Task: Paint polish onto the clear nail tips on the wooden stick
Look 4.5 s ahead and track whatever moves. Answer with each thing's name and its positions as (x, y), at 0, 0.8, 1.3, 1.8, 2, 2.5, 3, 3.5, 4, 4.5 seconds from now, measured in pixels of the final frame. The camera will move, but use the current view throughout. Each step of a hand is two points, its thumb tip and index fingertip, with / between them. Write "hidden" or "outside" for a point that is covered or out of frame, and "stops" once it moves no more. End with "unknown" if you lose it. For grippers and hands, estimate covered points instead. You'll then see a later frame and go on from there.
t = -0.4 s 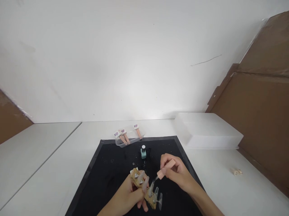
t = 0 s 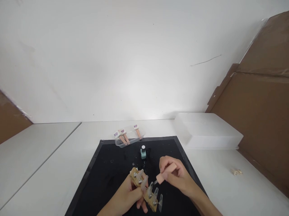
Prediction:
wooden stick with clear nail tips: (144, 190) (144, 192) (144, 193) (144, 194) (145, 194) (143, 193) (142, 193) (141, 195) (145, 198) (145, 196)
pink nail polish brush cap: (165, 173) (165, 172) (163, 180) (161, 179) (166, 174) (162, 180) (164, 174) (167, 174) (163, 180) (165, 175)
left hand: (151, 186)/(145, 187) (146, 187)/(144, 184) (145, 186)/(145, 184) (146, 187)/(145, 184) (146, 189)/(146, 186) (145, 187)/(144, 186) (144, 187)/(144, 183) (144, 190)/(143, 187) (152, 196)/(147, 195) (152, 194)/(146, 193)
right hand: (160, 173)/(162, 176) (161, 172)/(163, 175) (160, 182)/(159, 182) (158, 182)/(159, 183) (161, 175)/(163, 178) (158, 181)/(159, 182) (160, 174)/(163, 179) (162, 173)/(165, 177) (159, 179)/(162, 180) (160, 175)/(163, 178)

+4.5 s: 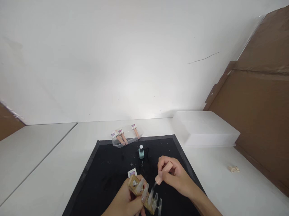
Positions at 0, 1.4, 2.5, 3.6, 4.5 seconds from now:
wooden stick with clear nail tips: (144, 196) (139, 191) (140, 193) (145, 193) (146, 196)
left hand: (150, 193)/(145, 193) (142, 184)/(141, 183) (142, 187)/(141, 185) (149, 194)/(143, 187) (149, 198)/(142, 191)
right hand: (158, 174)/(161, 177) (158, 179)/(159, 181) (157, 176)/(159, 179) stops

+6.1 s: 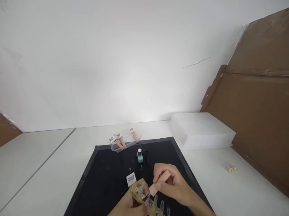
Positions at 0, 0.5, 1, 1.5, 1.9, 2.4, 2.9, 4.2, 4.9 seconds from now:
wooden stick with clear nail tips: (148, 202) (146, 203) (144, 204) (134, 196) (121, 181) (116, 171) (117, 172) stops
pink nail polish brush cap: (159, 183) (161, 179) (162, 175) (164, 166) (155, 169) (149, 197) (144, 197) stops
left hand: (152, 206)/(145, 197) (150, 206)/(143, 197) (147, 202)/(141, 194) (130, 189)/(140, 190) (127, 183)/(129, 175) (124, 171)/(117, 180) (125, 172)/(122, 174) (126, 173)/(128, 165) (127, 173)/(130, 162)
right hand: (154, 183)/(156, 186) (157, 177)/(159, 180) (159, 173)/(160, 177) (162, 161)/(164, 168) (150, 168)/(152, 170) (146, 199)/(154, 196) (143, 196)/(151, 198) (139, 195)/(148, 196) (140, 197)/(143, 196)

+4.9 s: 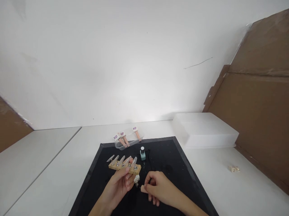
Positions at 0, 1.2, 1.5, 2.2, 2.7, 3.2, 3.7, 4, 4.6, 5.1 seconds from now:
wooden stick with clear nail tips: (124, 167) (136, 182) (139, 183) (140, 185) (139, 184) (139, 185) (140, 185) (141, 187) stops
pink nail polish brush cap: (145, 188) (160, 171) (157, 173) (159, 175) (161, 176) (163, 175) (163, 177) (163, 170) (163, 174) (163, 175)
left hand: (131, 166)/(133, 158) (147, 188)/(145, 183) (149, 190)/(147, 185) (151, 190)/(148, 187) (149, 189)/(146, 188) (152, 192)/(147, 188) (153, 193)/(148, 190) (153, 195)/(149, 190) (151, 199)/(150, 193) (151, 200)/(150, 193)
right hand: (143, 189)/(146, 188) (157, 172)/(156, 172) (154, 174)/(156, 174) (154, 177)/(156, 178) (157, 179)/(158, 179) (158, 176)/(159, 178) (158, 181)/(161, 184) (158, 172)/(163, 180) (157, 176)/(163, 183) (157, 177)/(162, 183)

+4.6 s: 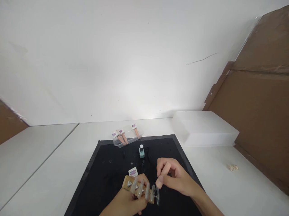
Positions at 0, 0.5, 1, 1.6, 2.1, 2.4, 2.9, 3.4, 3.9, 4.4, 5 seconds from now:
pink nail polish brush cap: (163, 175) (163, 176) (163, 172) (159, 182) (159, 181) (162, 169) (163, 167) (163, 168) (161, 175) (161, 175) (162, 172)
left hand: (149, 201)/(148, 194) (149, 202)/(148, 194) (148, 201)/(148, 194) (150, 200)/(148, 194) (148, 200)/(148, 192) (148, 201)/(148, 194) (149, 191)/(143, 190) (141, 190)/(140, 189) (143, 190)/(143, 189) (143, 189)/(142, 188) (144, 192)/(141, 190)
right hand: (156, 177)/(163, 185) (157, 177)/(162, 185) (157, 173)/(163, 181) (157, 184)/(158, 187) (157, 183)/(158, 185) (158, 168)/(163, 174) (158, 164)/(161, 169) (157, 167)/(160, 173) (155, 176)/(158, 179) (155, 174)/(158, 178) (155, 170)/(162, 178)

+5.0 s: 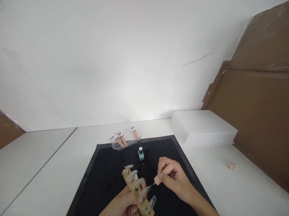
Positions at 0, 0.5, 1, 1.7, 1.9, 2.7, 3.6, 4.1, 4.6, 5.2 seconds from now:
wooden stick with clear nail tips: (138, 193) (138, 194) (137, 195) (139, 196) (139, 196) (135, 195) (127, 189) (127, 186) stops
pink nail polish brush cap: (163, 174) (163, 173) (162, 170) (161, 177) (160, 176) (164, 166) (163, 170) (160, 180) (160, 174) (160, 178)
left hand: (144, 197)/(142, 195) (149, 198)/(143, 196) (148, 202)/(143, 200) (150, 205)/(145, 197) (150, 206)/(146, 198) (147, 199)/(142, 197) (147, 201)/(142, 194) (149, 198)/(142, 194) (147, 195)/(140, 193) (149, 197)/(142, 194)
right hand: (156, 173)/(162, 181) (156, 172)/(162, 179) (157, 170)/(162, 173) (156, 176)/(159, 178) (155, 176)/(158, 176) (159, 161)/(162, 167) (161, 165)/(160, 169) (157, 182)/(155, 179) (155, 176)/(157, 174) (158, 179)/(157, 176)

